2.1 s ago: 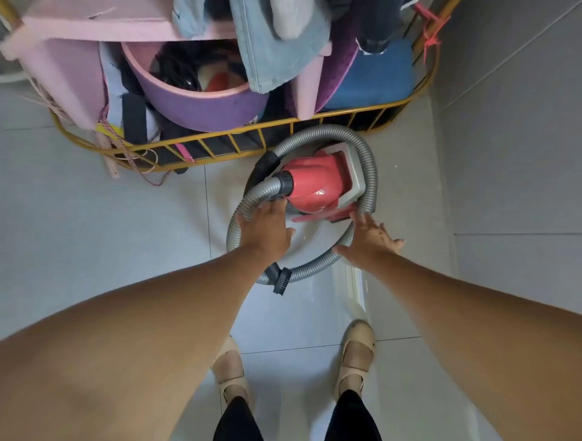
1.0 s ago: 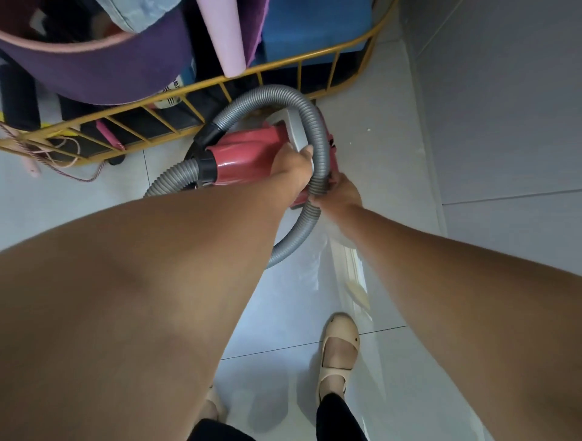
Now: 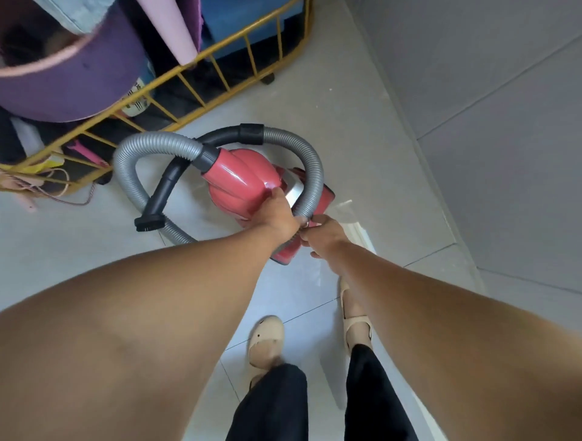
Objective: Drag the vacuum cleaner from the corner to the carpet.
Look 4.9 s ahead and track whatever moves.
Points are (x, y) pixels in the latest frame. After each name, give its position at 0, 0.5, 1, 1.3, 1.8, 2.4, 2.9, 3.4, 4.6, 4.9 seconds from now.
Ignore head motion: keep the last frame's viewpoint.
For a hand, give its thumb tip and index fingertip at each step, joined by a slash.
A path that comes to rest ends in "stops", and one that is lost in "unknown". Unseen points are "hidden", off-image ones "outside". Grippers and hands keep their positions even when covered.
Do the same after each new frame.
red canister vacuum cleaner: (259, 189) (270, 228) (336, 355) outside outside outside outside outside outside outside
grey vacuum hose with black nozzle: (307, 205) (276, 269) (290, 389) outside outside outside outside outside outside outside
left hand: (306, 218)/(277, 194) (297, 261)/(281, 243) (355, 400)/(334, 366) outside outside outside outside outside outside outside
right hand: (298, 230)/(304, 220) (294, 286)/(292, 283) outside/(358, 434) outside outside outside outside outside outside outside

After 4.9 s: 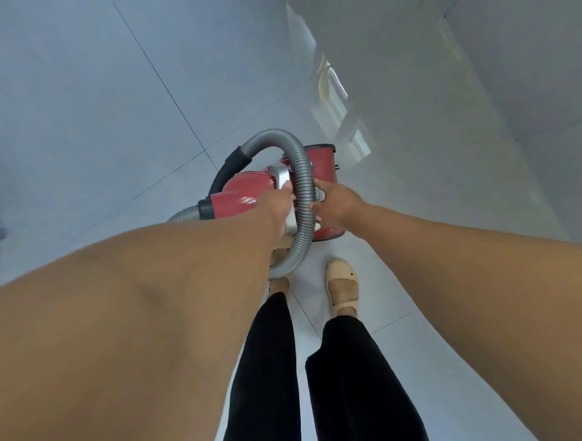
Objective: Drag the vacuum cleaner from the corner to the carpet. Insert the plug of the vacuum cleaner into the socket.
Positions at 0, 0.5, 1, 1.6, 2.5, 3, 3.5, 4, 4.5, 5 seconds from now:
red canister vacuum cleaner: (264, 189) (219, 287) (210, 349) (215, 391) (213, 431) outside outside outside (222, 418) (221, 378)
grey vacuum hose with black nozzle: (298, 250) (267, 320) (260, 361) (262, 394) outside (274, 410) (290, 388) (302, 385) (318, 355) (318, 355)
left hand: (290, 181)/(297, 197) (241, 275)/(249, 285) (229, 330)/(232, 330) (232, 374)/(230, 370) outside outside outside outside outside/(162, 429) (226, 357)/(227, 351)
right hand: (314, 204)/(305, 185) (260, 288)/(256, 276) (254, 342)/(242, 313) (259, 385)/(254, 370) (227, 425)/(214, 404) outside/(167, 440) outside outside (205, 407)/(206, 388) (245, 342)/(255, 329)

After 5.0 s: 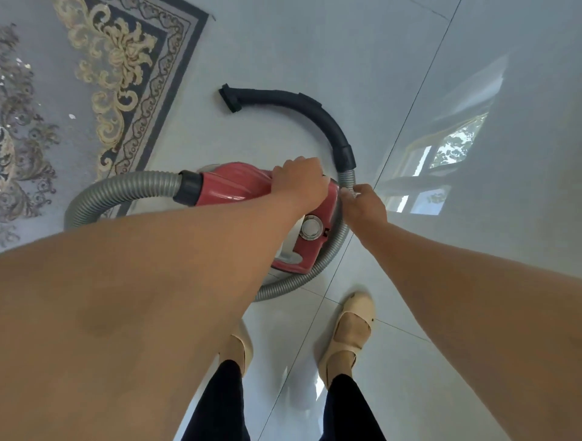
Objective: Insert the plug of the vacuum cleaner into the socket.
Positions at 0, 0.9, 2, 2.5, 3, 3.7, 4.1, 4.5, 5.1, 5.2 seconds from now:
grey vacuum hose with black nozzle: (277, 289) (275, 292) (247, 317) (125, 282) (114, 304) outside outside outside outside outside
left hand: (324, 173)/(316, 171) (320, 171)/(322, 175) (307, 181)/(310, 204) (132, 281)/(122, 271) outside outside unknown
right hand: (344, 185)/(350, 190) (333, 174)/(341, 182) (304, 196)/(304, 197) (128, 333)/(130, 297) outside outside outside outside outside outside

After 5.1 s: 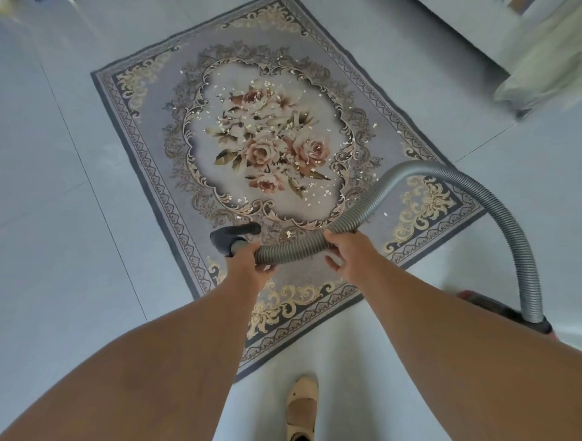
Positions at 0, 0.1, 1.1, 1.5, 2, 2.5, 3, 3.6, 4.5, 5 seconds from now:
grey vacuum hose with black nozzle: (359, 214) (363, 219) (380, 262) outside stops
left hand: (263, 244)/(251, 244) (265, 246)/(247, 244) (390, 292)/(386, 281) (530, 375)/(534, 371) outside outside outside outside outside outside
right hand: (322, 236)/(326, 232) (324, 246)/(329, 242) (477, 332)/(466, 317) outside/(581, 428) outside outside outside outside/(577, 411) (551, 390)/(553, 390) (556, 394)/(547, 388)

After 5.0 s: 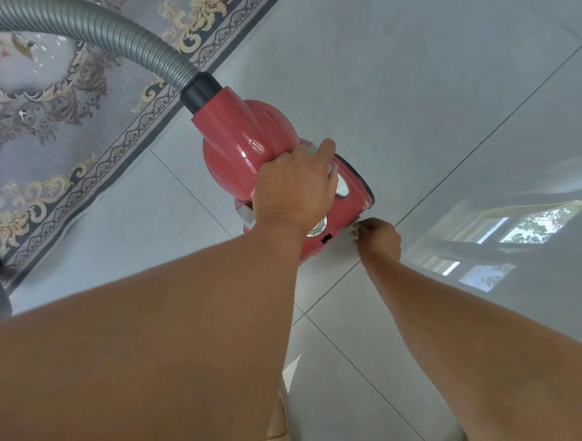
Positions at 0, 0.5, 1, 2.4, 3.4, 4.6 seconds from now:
black power cord with plug: (357, 229) (350, 231) (353, 227) (416, 282) (438, 303) (389, 311)
right hand: (362, 231)/(353, 227) (348, 224)/(349, 220) (349, 215)/(343, 217) (325, 235)/(335, 224) (455, 307)/(445, 303) (375, 256)/(372, 259)

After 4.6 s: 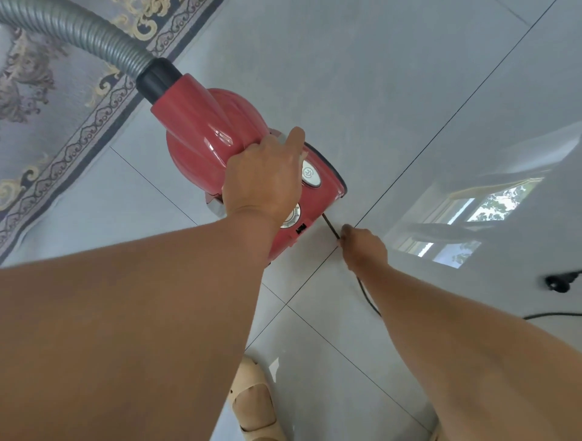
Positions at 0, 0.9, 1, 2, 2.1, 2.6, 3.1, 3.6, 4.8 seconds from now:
black power cord with plug: (366, 293) (425, 355) (362, 333) (350, 344) (361, 342) (325, 324) (442, 287) (482, 328) (525, 351)
left hand: (290, 152)/(285, 144) (282, 158)/(281, 152) (281, 158)/(282, 151) (282, 152)/(287, 143) (280, 154)/(284, 145) (274, 162)/(280, 148) (294, 144)/(285, 140) (303, 197)/(303, 138) (501, 290)/(486, 283)
right hand: (350, 241)/(347, 244) (407, 280)/(404, 269) (356, 242)/(364, 228) (341, 233)/(337, 237) (375, 267)/(364, 267) (323, 225)/(317, 230) (366, 268)/(368, 244) (378, 321)/(386, 292) (555, 304)/(569, 274)

